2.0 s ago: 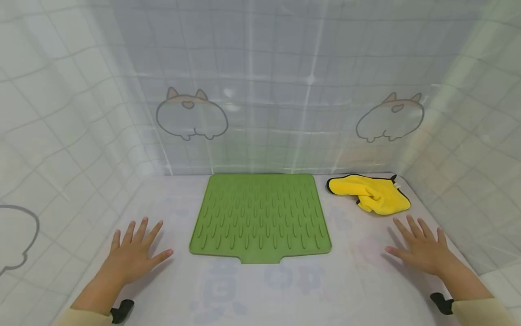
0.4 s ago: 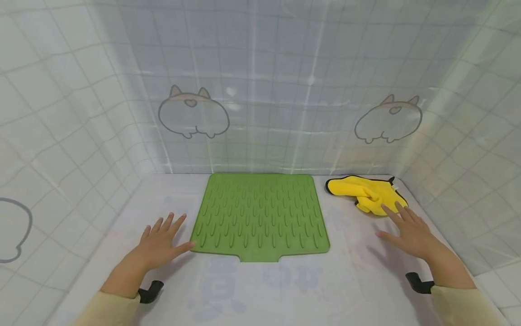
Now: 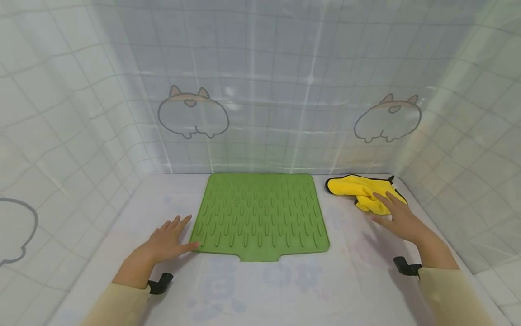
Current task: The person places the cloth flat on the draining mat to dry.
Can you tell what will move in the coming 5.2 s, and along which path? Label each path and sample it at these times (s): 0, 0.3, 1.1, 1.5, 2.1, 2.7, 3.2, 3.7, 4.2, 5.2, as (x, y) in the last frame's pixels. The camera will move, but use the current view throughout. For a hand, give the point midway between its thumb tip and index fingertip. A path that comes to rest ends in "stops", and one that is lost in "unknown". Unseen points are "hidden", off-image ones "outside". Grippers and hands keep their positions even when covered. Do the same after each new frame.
yellow cloth with black trim: (370, 194) (370, 194) (368, 193) (368, 192) (362, 195) (361, 200) (356, 196) (344, 191) (324, 186) (281, 194)
right hand: (367, 206) (365, 201) (365, 197) (366, 199) (365, 200) (366, 194) (366, 182) (356, 175) (335, 171) (287, 180)

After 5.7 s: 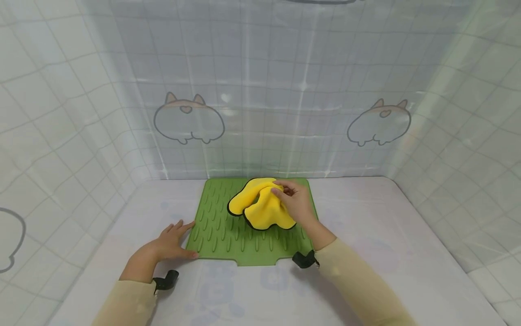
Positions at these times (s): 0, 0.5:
right hand: (266, 187) (256, 198)

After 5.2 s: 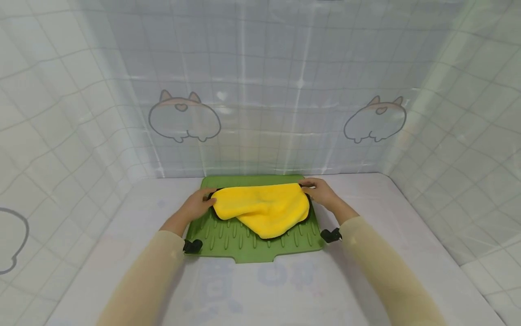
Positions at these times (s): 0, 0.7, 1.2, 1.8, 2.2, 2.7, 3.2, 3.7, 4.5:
yellow cloth with black trim: (262, 207) (263, 208) (264, 209) (263, 208) (261, 210) (261, 216) stops
left hand: (208, 195) (211, 215) (219, 217) (214, 199) (210, 196) (218, 220) (212, 222) (211, 226) (212, 198)
right hand: (294, 185) (298, 195) (296, 201) (296, 202) (297, 203) (294, 219) (294, 222) (292, 227) (292, 196)

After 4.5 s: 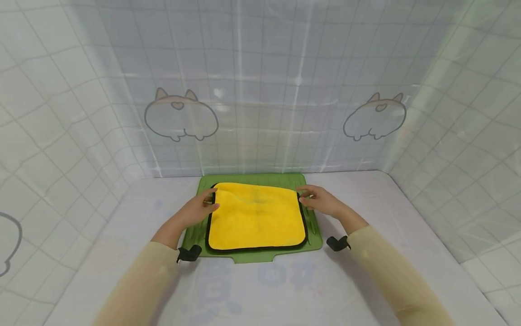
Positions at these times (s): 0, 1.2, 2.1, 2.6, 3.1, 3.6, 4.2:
left hand: (210, 197) (204, 203) (208, 213) (210, 208) (209, 197) (209, 187) (211, 190)
right hand: (291, 195) (293, 199) (290, 206) (285, 203) (287, 194) (288, 181) (285, 185)

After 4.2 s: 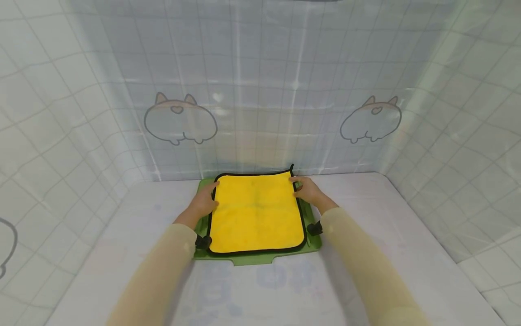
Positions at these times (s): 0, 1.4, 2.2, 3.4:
left hand: (210, 192) (211, 204) (213, 193) (224, 201)
right hand: (284, 187) (284, 196) (282, 185) (274, 196)

